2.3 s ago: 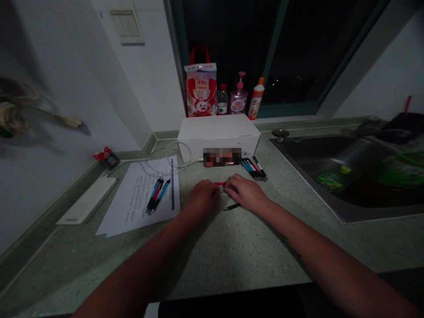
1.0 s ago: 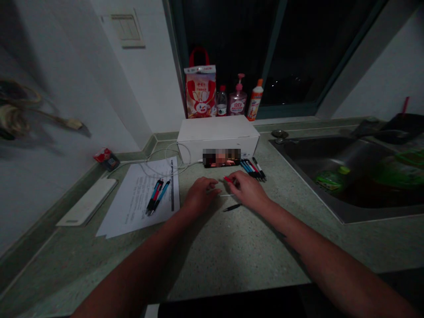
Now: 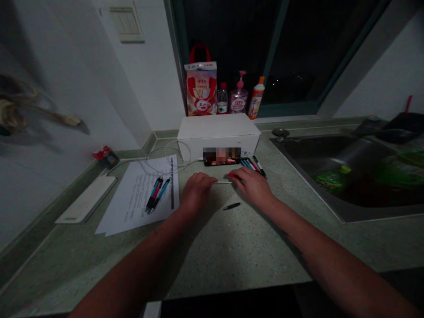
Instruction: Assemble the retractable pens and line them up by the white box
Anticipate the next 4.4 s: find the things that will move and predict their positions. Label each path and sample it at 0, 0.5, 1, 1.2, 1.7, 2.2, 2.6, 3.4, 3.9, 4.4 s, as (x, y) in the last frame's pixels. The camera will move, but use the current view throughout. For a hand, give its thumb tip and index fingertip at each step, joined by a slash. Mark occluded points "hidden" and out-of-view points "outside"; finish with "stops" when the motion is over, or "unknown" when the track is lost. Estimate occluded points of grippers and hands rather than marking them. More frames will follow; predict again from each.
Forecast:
red retractable pen barrel: (232, 177) (233, 178) (225, 183) (231, 175) (233, 175) (231, 178) (229, 180) (228, 185) (229, 187) (227, 183)
thin white pen refill: (223, 182) (219, 178) (219, 183) (222, 173) (226, 174) (225, 177) (223, 179) hidden hidden hidden
black pen grip tip: (232, 206) (232, 206) (232, 206) (232, 206) (220, 185) (213, 178) (214, 180) (215, 186) (215, 187) (218, 184)
left hand: (211, 182)/(217, 183) (207, 177)/(212, 179) (215, 185)/(220, 181) (219, 186)/(218, 175) (217, 188)/(219, 186) (211, 180)/(215, 178) (211, 182)/(216, 180) (214, 187)/(219, 187) (215, 187)/(219, 187) (213, 184)/(213, 183)
right hand: (234, 178)/(229, 176) (234, 179)/(230, 178) (228, 186)/(221, 184) (234, 180)/(225, 173) (235, 177)/(230, 175) (234, 180)/(227, 178) (232, 182)/(226, 181) (225, 188)/(221, 188) (225, 190)/(223, 186) (226, 185)/(224, 187)

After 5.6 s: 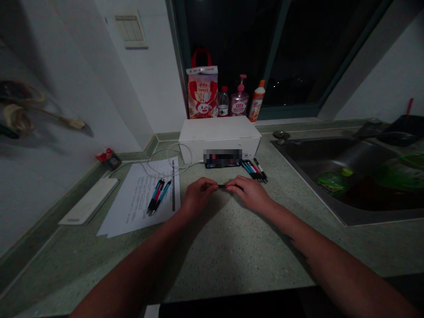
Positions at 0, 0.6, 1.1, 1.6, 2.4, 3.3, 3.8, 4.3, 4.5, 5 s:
red retractable pen barrel: (229, 185) (233, 177) (234, 184) (231, 174) (261, 167) stops
black pen grip tip: (220, 185) (221, 186) (230, 198) (229, 189) hidden hidden hidden (268, 178) stops
blue retractable pen barrel: (164, 193) (164, 193) (164, 193) (164, 193) (164, 193) (164, 193) (157, 192) (220, 189) (221, 190) (226, 184)
black pen grip tip: (157, 206) (157, 206) (157, 206) (157, 206) (157, 206) (157, 206) hidden hidden hidden (213, 184)
left hand: (215, 186)/(215, 187) (217, 192)/(216, 191) (229, 208)/(228, 208) (227, 203)/(228, 201) (225, 201)/(227, 196) (199, 182)/(200, 180) (175, 185)/(176, 186) (218, 195)/(218, 183) (219, 192)/(218, 183) (212, 186)/(215, 183)
right hand: (228, 187)/(226, 189) (239, 170)/(242, 168) (235, 173)/(239, 170) (225, 184)/(222, 181) (263, 167)/(264, 169) (259, 166)/(259, 165) (247, 170)/(244, 169) (222, 198)/(218, 189) (225, 192)/(223, 192) (231, 178)/(232, 182)

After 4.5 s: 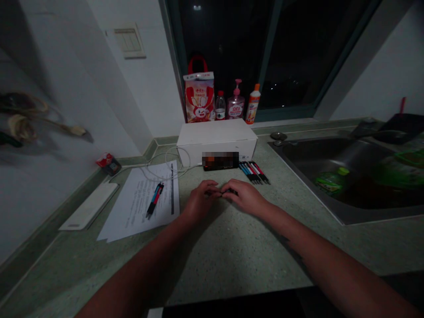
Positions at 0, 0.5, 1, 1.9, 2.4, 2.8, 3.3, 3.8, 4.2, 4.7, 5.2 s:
blue retractable pen barrel: (219, 192) (224, 185) (222, 187) (224, 187) (223, 189) (226, 189) (237, 176) (226, 184) (222, 187) (226, 187) (221, 191)
black pen grip tip: hidden (211, 186) (209, 186) (211, 187) (209, 189) (214, 192) (213, 197) (219, 212) stops
thin white pen refill: hidden hidden hidden hidden hidden hidden (225, 192) (233, 211) stops
left hand: (218, 194)/(217, 185) (211, 189)/(214, 185) (211, 186)/(213, 185) (212, 189)/(215, 187) (213, 187)/(214, 191) (216, 195)/(220, 192) (215, 198)/(220, 198) (220, 194)/(222, 191) (217, 191)/(219, 190) (214, 197)/(217, 195) (214, 196)/(216, 197)
right hand: (223, 194)/(221, 194) (229, 180)/(231, 184) (227, 184)/(226, 187) (226, 188)/(224, 191) (226, 189)/(223, 192) (227, 191)/(224, 190) (234, 177)/(232, 177) (223, 191)/(219, 190) (223, 188)/(221, 187) (224, 188)/(222, 186) (224, 193)/(221, 190)

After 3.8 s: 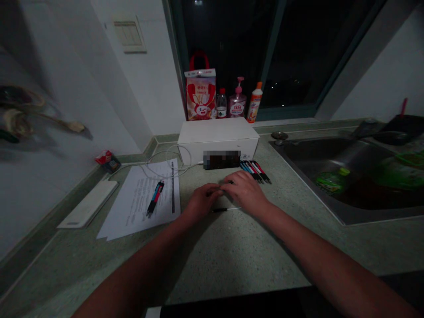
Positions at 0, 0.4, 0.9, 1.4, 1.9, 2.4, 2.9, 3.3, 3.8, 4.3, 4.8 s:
blue retractable pen barrel: (227, 183) (223, 186) (227, 185) (222, 190) (224, 190) (230, 172) (222, 187) stops
black pen grip tip: (220, 210) (220, 210) (220, 210) (220, 210) (220, 210) (220, 210) (220, 210) (220, 210) (216, 197) (208, 190) (207, 193)
thin white pen refill: (232, 209) (232, 209) (232, 209) (232, 209) (232, 209) (232, 209) (232, 209) (232, 209) (228, 196) (222, 186) (224, 191)
left hand: (221, 193)/(222, 190) (217, 190)/(219, 189) (214, 195)/(217, 194) (215, 195)/(217, 196) (214, 196)/(216, 194) (211, 190)/(213, 186) (214, 195)/(216, 197) (217, 196)/(217, 195) (217, 198)/(218, 197) (210, 191)/(213, 188) (209, 192)/(212, 194)
right hand: (224, 190)/(220, 189) (224, 187)/(222, 186) (225, 187)/(223, 185) (224, 192)/(222, 189) (232, 190)/(230, 185) (233, 178)/(232, 178) (229, 187)/(227, 186) (229, 187)/(226, 184) (224, 199)/(223, 198) (234, 186)/(232, 188) (235, 188)/(233, 191)

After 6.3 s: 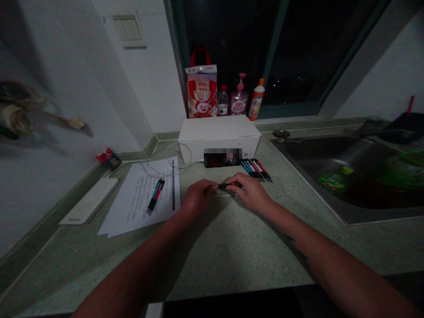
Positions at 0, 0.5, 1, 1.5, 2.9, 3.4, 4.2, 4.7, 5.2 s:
black pen grip tip: (223, 185) (224, 186) (225, 186) (225, 187) (221, 190) (223, 186) (226, 185) (223, 186) (231, 199)
left hand: (214, 187)/(218, 190) (216, 189)/(217, 195) (216, 189)/(218, 196) (216, 189)/(219, 195) (216, 190)/(216, 190) (220, 189)/(217, 189) (219, 188)/(218, 186) (220, 187)/(218, 187) (223, 201)/(224, 202)

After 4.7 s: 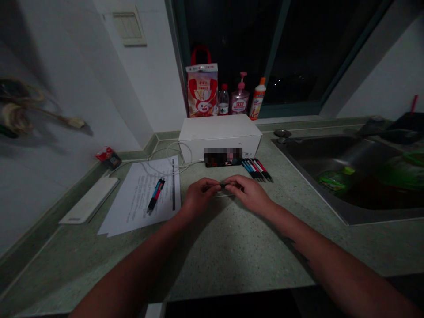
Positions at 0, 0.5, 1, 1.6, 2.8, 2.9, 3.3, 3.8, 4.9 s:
blue retractable pen barrel: hidden (222, 186) (222, 186) (222, 186) (223, 188) (223, 187) (239, 169) (238, 173) (237, 173)
black pen grip tip: (223, 185) (231, 199) (232, 205) stops
thin white pen refill: (223, 195) (223, 195) (223, 195) (223, 195) (223, 195) (223, 195) (229, 198) (222, 175) (233, 162)
left hand: (220, 187)/(218, 187) (223, 201)/(225, 202) (209, 193)/(212, 194) (213, 195)/(215, 198) (211, 187)/(214, 189) (212, 188)/(214, 187) (215, 197)/(217, 198) (210, 181)/(215, 179) (215, 184)/(212, 171)
right hand: (226, 187)/(225, 186) (228, 189)/(229, 192) (234, 193)/(232, 195) (232, 195)/(231, 197) (228, 190)/(224, 187) (228, 189)/(224, 188) (240, 174)/(239, 172) (239, 176)/(237, 173) (237, 179)/(231, 165)

